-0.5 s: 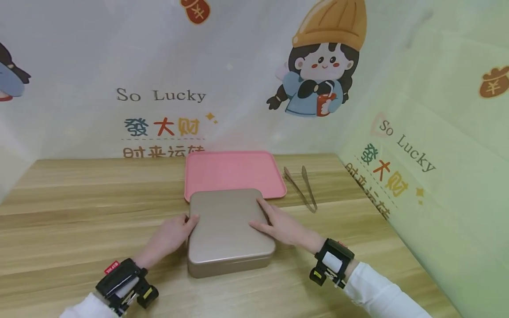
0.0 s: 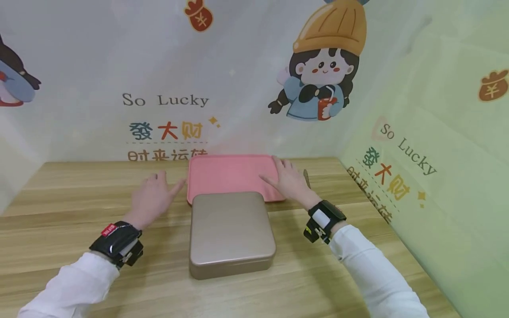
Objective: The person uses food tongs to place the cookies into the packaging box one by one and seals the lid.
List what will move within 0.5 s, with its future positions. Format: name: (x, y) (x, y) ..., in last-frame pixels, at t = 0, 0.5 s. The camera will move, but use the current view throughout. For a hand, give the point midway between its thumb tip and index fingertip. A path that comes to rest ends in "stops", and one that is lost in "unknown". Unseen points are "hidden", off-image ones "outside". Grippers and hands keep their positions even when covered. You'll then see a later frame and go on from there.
left hand: (174, 181) (173, 168)

